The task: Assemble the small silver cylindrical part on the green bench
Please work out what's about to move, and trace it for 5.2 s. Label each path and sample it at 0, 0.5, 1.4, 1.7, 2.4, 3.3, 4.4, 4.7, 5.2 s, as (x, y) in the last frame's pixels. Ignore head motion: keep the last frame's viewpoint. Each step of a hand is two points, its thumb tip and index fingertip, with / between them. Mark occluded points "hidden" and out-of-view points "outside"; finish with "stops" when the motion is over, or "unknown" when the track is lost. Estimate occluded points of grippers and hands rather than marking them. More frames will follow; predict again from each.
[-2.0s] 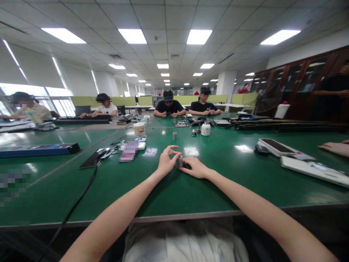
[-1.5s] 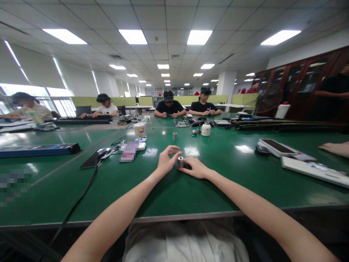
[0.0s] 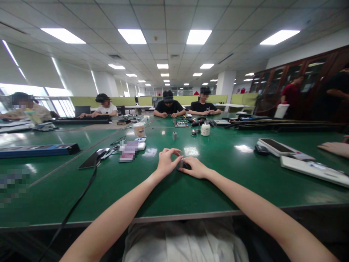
tiny metal screw: (182, 156) (176, 155) (180, 155) (180, 156) hidden (173, 158) hidden hidden (180, 154)
left hand: (181, 157)/(181, 152) (175, 156)/(174, 152) (180, 155)/(179, 151) (180, 156)/(180, 152) (181, 156)/(180, 151) (172, 157)/(172, 154) (182, 156)/(181, 152) (182, 156)/(180, 151) (179, 154)/(178, 149)

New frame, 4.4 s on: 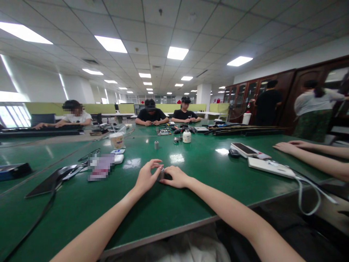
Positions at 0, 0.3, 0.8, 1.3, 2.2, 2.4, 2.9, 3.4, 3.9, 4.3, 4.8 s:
tiny metal screw: hidden hidden (160, 164) (151, 171) (161, 166) hidden hidden hidden (153, 171) (161, 163) hidden
left hand: (162, 167)/(162, 162) (162, 167)/(161, 162) (159, 165)/(158, 160) (150, 171)/(150, 169) (160, 166)/(160, 163) (160, 167)/(161, 163) (160, 168)/(161, 163) (161, 167)/(159, 161) (153, 170)/(152, 167) (160, 163)/(158, 158) (162, 165)/(161, 158)

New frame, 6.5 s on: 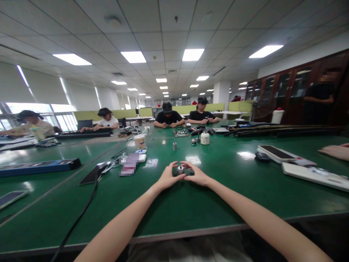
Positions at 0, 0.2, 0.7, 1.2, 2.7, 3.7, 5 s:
tiny metal screw: hidden hidden (185, 156) (188, 166) (181, 164) hidden (187, 169)
left hand: (184, 175)/(180, 163) (185, 177)/(184, 173) stops
right hand: (183, 177)/(180, 163) (184, 171)/(179, 163) (186, 159)/(185, 158) (188, 165)/(187, 165) (181, 163)/(181, 161) (181, 167)/(179, 166) (187, 170)/(186, 168)

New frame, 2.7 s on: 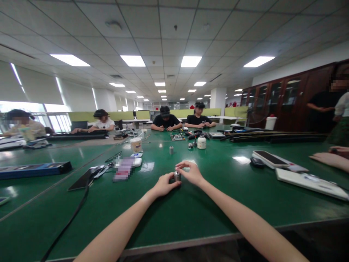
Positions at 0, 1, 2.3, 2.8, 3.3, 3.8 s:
tiny metal screw: (177, 169) hidden (183, 174) (178, 170) hidden hidden
right hand: (177, 168)/(177, 166) (177, 172)/(175, 171) (183, 175)/(182, 173) (177, 172)/(176, 171) (176, 171)/(175, 170) (182, 165)/(178, 162)

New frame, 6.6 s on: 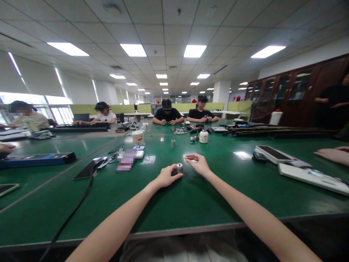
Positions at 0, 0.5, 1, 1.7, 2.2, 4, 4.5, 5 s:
tiny metal screw: (185, 159) (184, 160) (182, 160) (182, 160) (181, 160) (187, 171) hidden hidden
left hand: (183, 175)/(181, 168) (182, 175)/(181, 167) (183, 175)/(181, 171) (183, 174)/(182, 168) (182, 174)/(181, 170) (183, 174)/(180, 163) (187, 171)/(189, 169) (188, 171)/(189, 172)
right hand: (185, 162)/(185, 159) (178, 164)/(177, 161) (183, 160)/(182, 154) (186, 173)/(183, 168) (182, 161)/(180, 157) unknown

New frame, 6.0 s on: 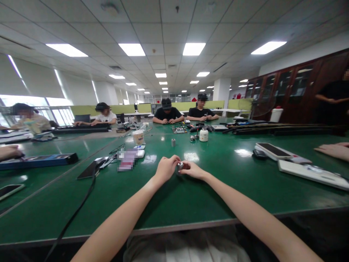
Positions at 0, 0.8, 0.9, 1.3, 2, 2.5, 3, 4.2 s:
tiny metal screw: hidden (180, 160) (176, 156) (174, 168) hidden hidden hidden (173, 168)
left hand: (178, 161)/(180, 161) (179, 159)/(179, 159) (176, 158)/(176, 158) (173, 168)/(172, 166) (180, 163)/(182, 162) (180, 162)/(181, 163) (183, 163)/(184, 160) (172, 166)/(171, 162)

